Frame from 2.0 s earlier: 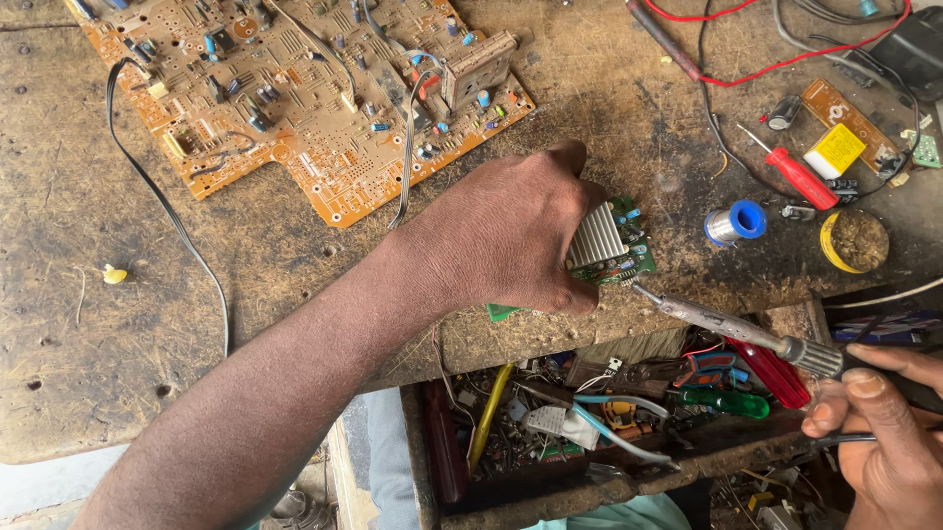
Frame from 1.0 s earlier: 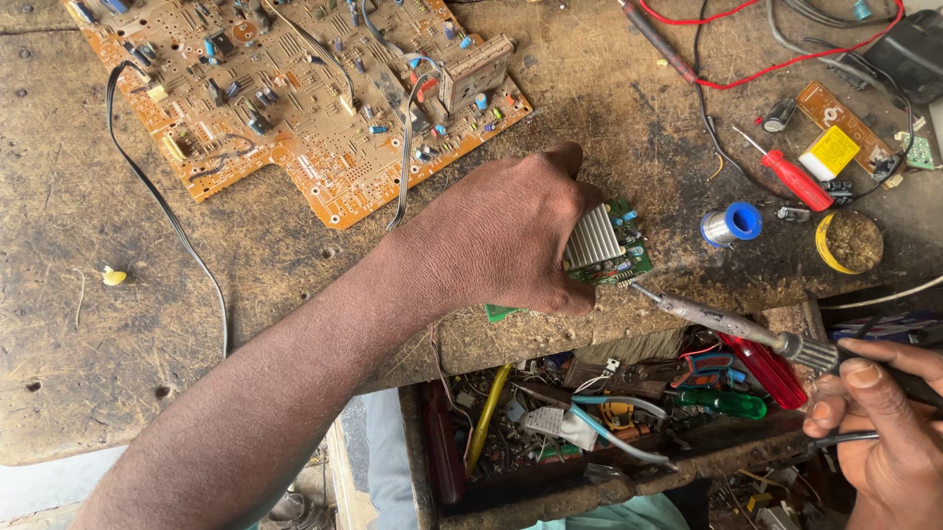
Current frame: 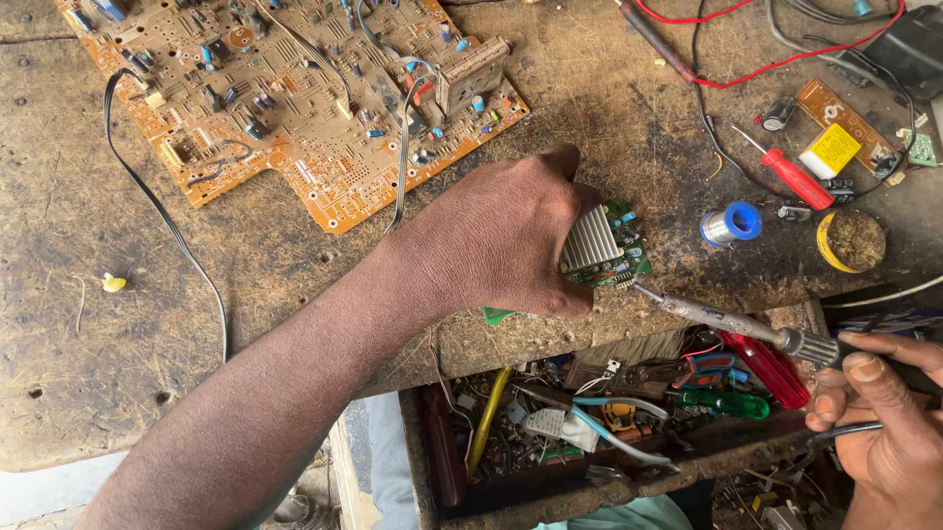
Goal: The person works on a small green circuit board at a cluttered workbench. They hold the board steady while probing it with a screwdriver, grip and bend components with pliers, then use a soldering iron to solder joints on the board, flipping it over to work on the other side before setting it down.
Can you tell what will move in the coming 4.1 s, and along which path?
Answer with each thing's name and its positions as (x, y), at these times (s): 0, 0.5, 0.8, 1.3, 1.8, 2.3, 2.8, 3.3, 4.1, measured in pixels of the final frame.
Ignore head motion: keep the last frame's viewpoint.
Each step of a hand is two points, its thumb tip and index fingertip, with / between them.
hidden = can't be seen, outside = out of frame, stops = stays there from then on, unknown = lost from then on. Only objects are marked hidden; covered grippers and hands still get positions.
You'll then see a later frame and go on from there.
right hand: (866, 365)/(858, 361) (867, 368)/(857, 365) (863, 365)/(855, 362) (855, 363)/(848, 358) (857, 364)/(849, 361) (853, 361)/(843, 358) (852, 363)/(843, 359) (847, 370)/(838, 360) (842, 371)/(833, 362)

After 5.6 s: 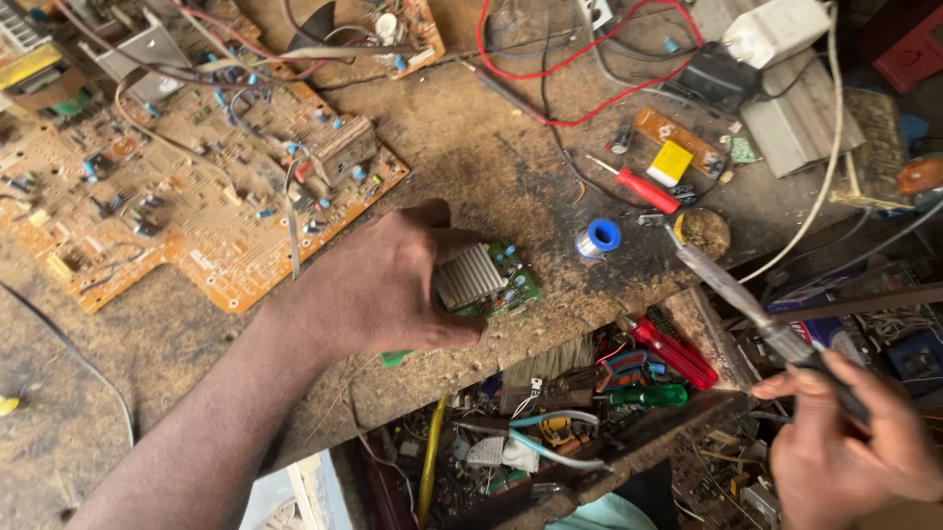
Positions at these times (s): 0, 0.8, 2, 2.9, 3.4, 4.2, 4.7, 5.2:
soldering iron: (781, 337) (685, 357) (653, 346) (654, 344) (664, 347) (726, 332) (923, 282) (806, 191)
green circuit board with heatsink: (463, 294) (468, 295) (466, 295) (467, 293) (467, 295) (464, 295) (466, 291) (480, 283)
left hand: (467, 333)/(492, 242) (471, 330)/(472, 257) (474, 332)/(473, 260) (474, 333)/(472, 257) (471, 332)/(472, 257) (468, 334)/(479, 257) (469, 331)/(491, 244) (483, 325)/(509, 228)
right hand: (813, 378)/(839, 350) (755, 377)/(745, 370) (712, 361)/(703, 347) (713, 358)/(704, 346) (718, 365)/(717, 336) (791, 347)/(774, 333) outside (812, 239)/(827, 223)

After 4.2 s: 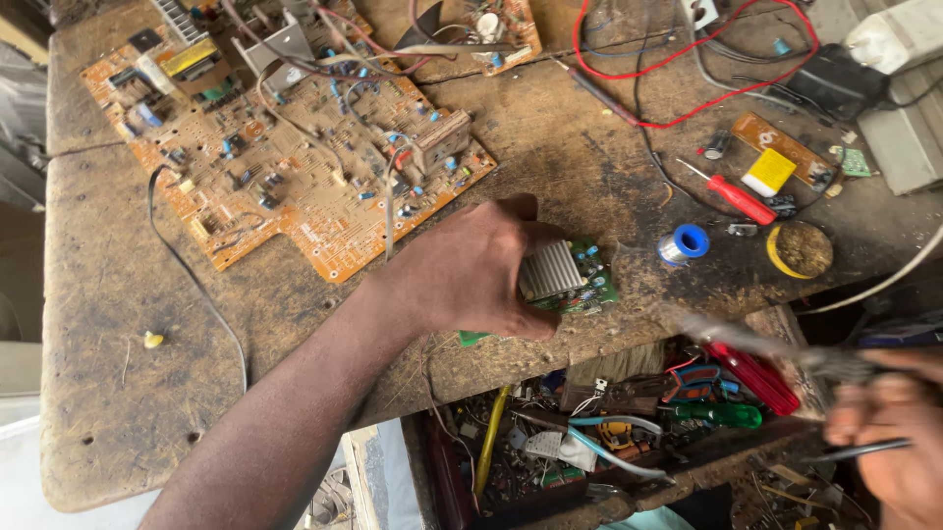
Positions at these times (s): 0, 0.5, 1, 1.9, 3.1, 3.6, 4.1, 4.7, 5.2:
soldering iron: (813, 358) outside (930, 212) hidden outside hidden hidden hidden hidden
green circuit board with heatsink: (542, 287) (545, 284) (560, 277) (556, 233) (565, 220) (569, 225) (636, 211) (630, 229) (598, 236)
left hand: (543, 325)/(559, 252) (546, 322)/(573, 240) (560, 318)/(595, 225) (549, 277)/(586, 171) (532, 206)/(548, 193) (537, 208)/(551, 193) (452, 81)/outside (337, 84)/(298, 23) (366, 102)/(365, 36)
right hand: (892, 382)/(872, 365) outside (932, 265)/outside (640, 208)/(651, 171) (644, 220)/(651, 176) (639, 240)/(651, 187) (673, 213)/(697, 189) (668, 232)/(694, 204) (643, 247)/(662, 222)

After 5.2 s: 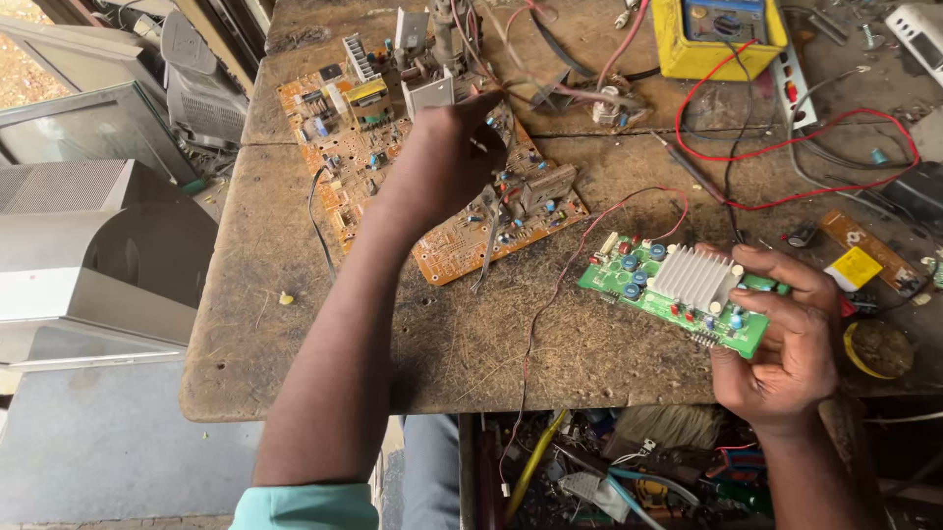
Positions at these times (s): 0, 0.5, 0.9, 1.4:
green circuit board with heatsink: (678, 290) (692, 287) (719, 277) (740, 280)
left hand: (492, 144)/(505, 94) (488, 135)/(471, 131) (411, 76)/(401, 85) (453, 129)/(433, 114)
right hand: (718, 309)/(741, 288) (725, 307)/(767, 278) (753, 298)/(755, 269) (795, 304)/(759, 279)

